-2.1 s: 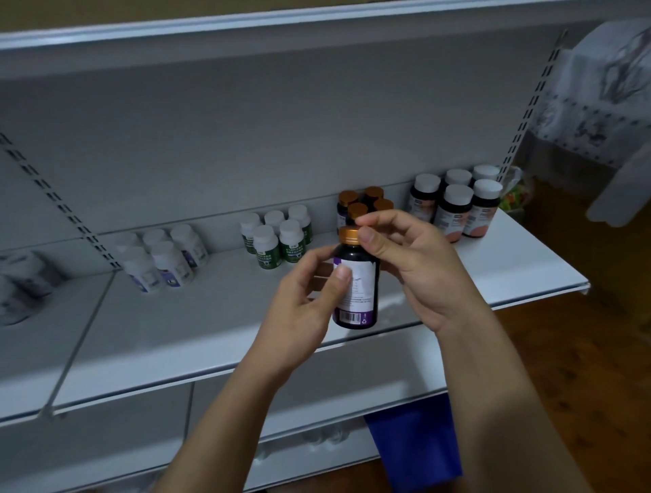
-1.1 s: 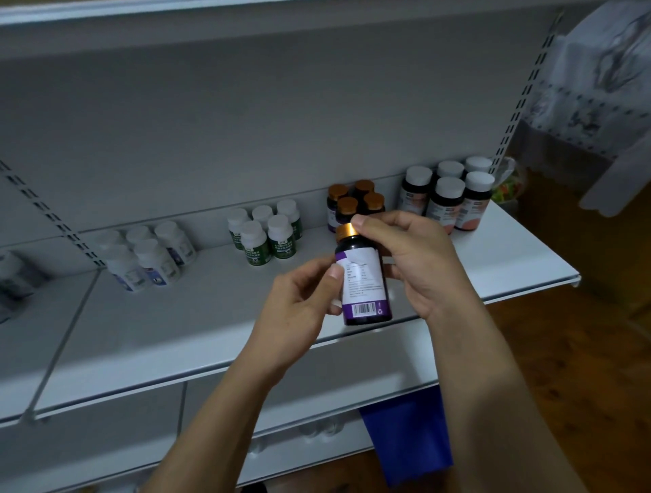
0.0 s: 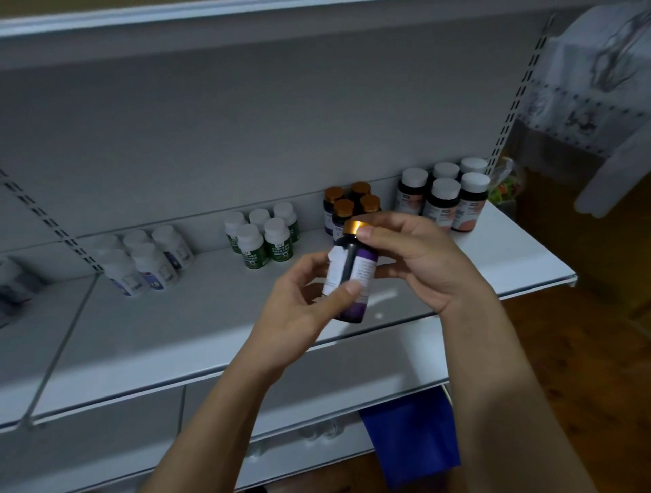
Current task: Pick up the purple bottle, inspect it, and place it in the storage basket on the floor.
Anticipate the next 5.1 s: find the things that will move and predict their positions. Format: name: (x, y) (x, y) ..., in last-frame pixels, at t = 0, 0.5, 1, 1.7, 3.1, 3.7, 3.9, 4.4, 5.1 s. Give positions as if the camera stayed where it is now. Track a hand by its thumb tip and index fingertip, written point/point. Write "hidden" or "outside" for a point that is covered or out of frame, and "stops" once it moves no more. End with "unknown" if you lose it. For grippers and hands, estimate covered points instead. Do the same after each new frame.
purple bottle with orange cap: (351, 272) (339, 268) (342, 274) (340, 278) outside hidden hidden hidden outside
left hand: (355, 285)/(349, 260) (353, 281)/(323, 243) (337, 276)/(346, 256) (348, 304)/(340, 257) outside unknown
right hand: (358, 234)/(350, 226) (354, 220)/(340, 231) (353, 239)/(343, 228) (351, 238)/(347, 229) outside unknown

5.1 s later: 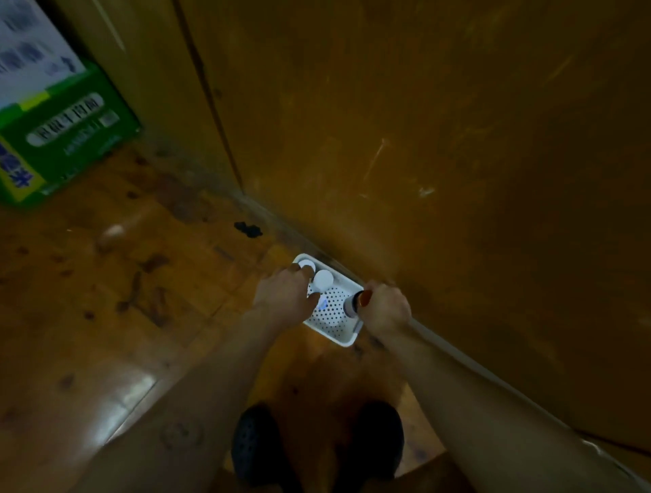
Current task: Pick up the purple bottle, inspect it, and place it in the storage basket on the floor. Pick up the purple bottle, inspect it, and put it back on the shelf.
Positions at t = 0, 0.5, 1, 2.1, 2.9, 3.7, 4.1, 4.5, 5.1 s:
purple bottle with orange cap: (357, 303) (337, 291) hidden hidden hidden hidden hidden hidden hidden
right hand: (358, 303)/(366, 290) (339, 291)/(339, 281) (329, 292)/(335, 271) unknown

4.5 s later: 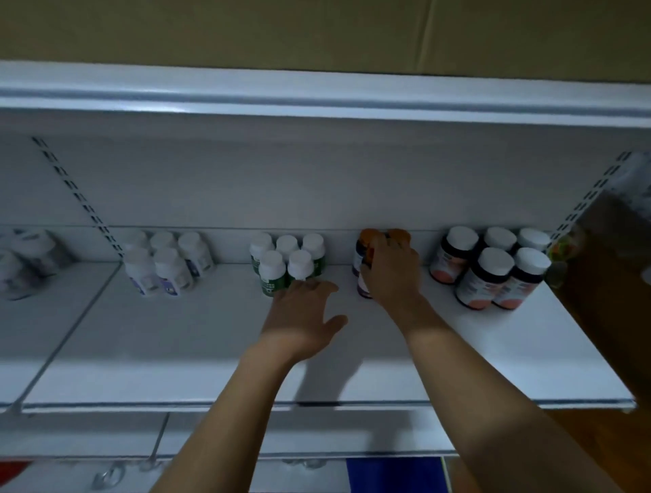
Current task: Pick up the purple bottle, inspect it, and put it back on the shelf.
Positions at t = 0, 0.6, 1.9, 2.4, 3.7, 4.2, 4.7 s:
purple bottle with orange cap: (366, 274) (359, 313) (358, 298) (418, 305) (357, 338) (324, 330) (321, 325)
left hand: (348, 311)/(338, 277) (351, 337)/(341, 288) (374, 336)/(353, 297) (448, 341)/(416, 294) (381, 403)/(354, 320) (340, 380)/(316, 316) (326, 364)/(312, 313)
right hand: (366, 264)/(373, 247) (363, 290)/(371, 278) (356, 264)/(362, 249) (444, 277)/(416, 250) (363, 303)/(352, 284) (320, 302)/(328, 276) (325, 295)/(328, 276)

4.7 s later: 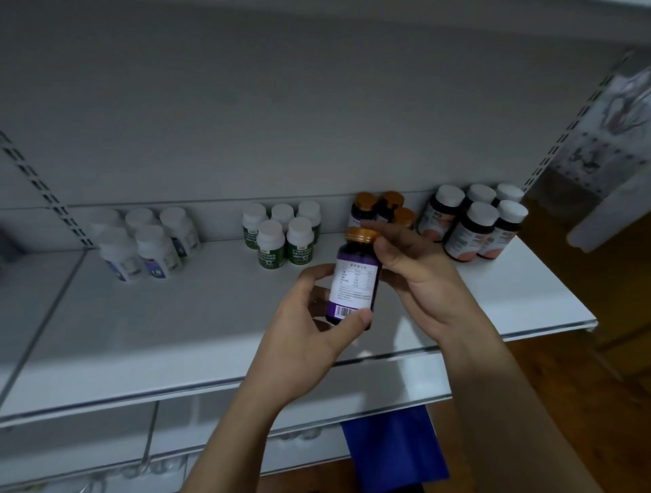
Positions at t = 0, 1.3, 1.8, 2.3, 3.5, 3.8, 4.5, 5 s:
purple bottle with orange cap: (354, 278) (333, 280) (323, 288) (336, 283) (324, 315) (338, 300) (340, 313) (371, 258)
left hand: (368, 313)/(344, 266) (356, 327)/(324, 266) (343, 334)/(321, 278) (356, 322)/(334, 269) (338, 349)/(318, 297) (360, 349)/(334, 295) (359, 347)/(341, 309) (369, 299)/(336, 257)
right hand: (375, 238)/(361, 226) (336, 237)/(331, 225) (330, 255)/(322, 224) (340, 241)/(333, 228) (313, 355)/(300, 291) (351, 266)/(339, 259) (340, 312)/(345, 279) (378, 239)/(378, 239)

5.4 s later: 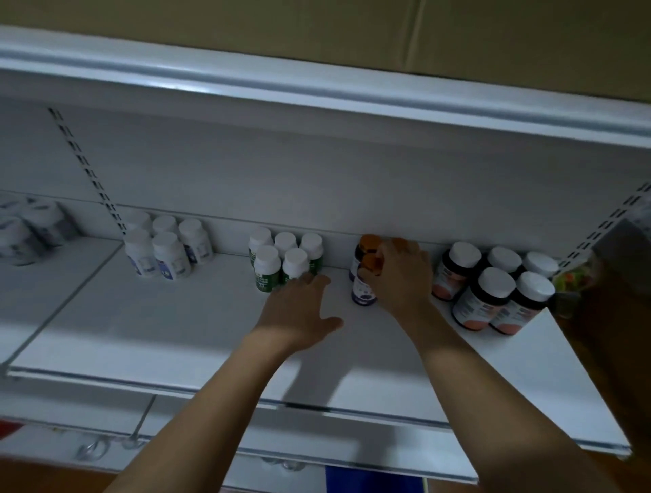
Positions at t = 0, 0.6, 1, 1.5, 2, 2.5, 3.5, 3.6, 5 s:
purple bottle with orange cap: (397, 281) (394, 285) (428, 322) (523, 369) (524, 378) (530, 390) (518, 355) (521, 356) (513, 361)
left hand: (344, 315)/(329, 271) (368, 327)/(353, 281) (439, 351)/(416, 292) (563, 432)/(517, 360) (581, 444)/(529, 376) (592, 464)/(536, 395) (544, 390)/(531, 344) (553, 396)/(537, 348) (560, 406)/(519, 362)
right hand: (363, 269)/(381, 255) (392, 272)/(406, 255) (453, 306)/(462, 293) (603, 358)/(551, 315) (573, 344)/(561, 325) (579, 360)/(569, 338) (569, 332)/(541, 306) (557, 328)/(553, 310) (537, 332)/(523, 307)

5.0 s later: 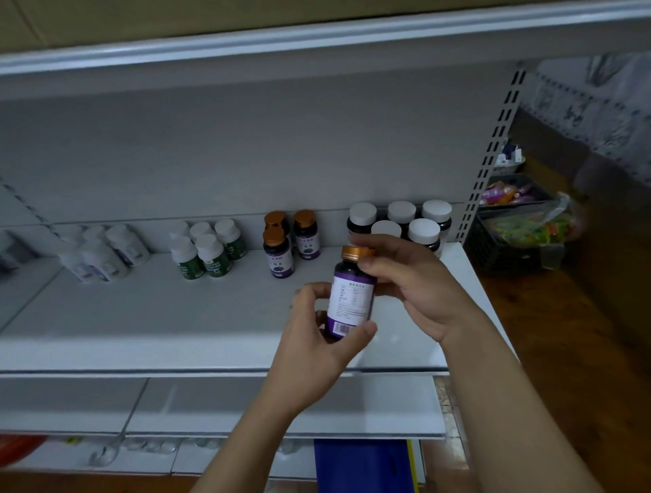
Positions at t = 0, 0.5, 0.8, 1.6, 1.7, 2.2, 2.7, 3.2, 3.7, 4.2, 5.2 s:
purple bottle with orange cap: (351, 294) (332, 284) (319, 291) (262, 281) (258, 282) (229, 287) (229, 291) (279, 255) (277, 249) stops
purple bottle with orange cap: (306, 235) (306, 235) (306, 235) (306, 235) (306, 235) (306, 235) (306, 235) (306, 235) (306, 235) (305, 222) (250, 291)
left hand: (375, 323)/(344, 291) (351, 309)/(336, 277) (346, 322)/(332, 288) (288, 313)/(273, 280) (283, 313)/(272, 282) (255, 319)/(254, 274) (255, 320)/(250, 283) (241, 291)/(237, 256) (235, 275)/(232, 245) (239, 268)/(238, 240) (236, 319)/(231, 279)
right hand: (358, 262)/(348, 242) (353, 255)/(339, 241) (321, 264)/(324, 245) (270, 250)/(279, 241) (264, 253)/(269, 248) (233, 288)/(247, 259) (238, 274)/(243, 261) (291, 241)/(301, 242) (298, 217)/(308, 206) (294, 217)/(307, 216) (252, 271)/(243, 248)

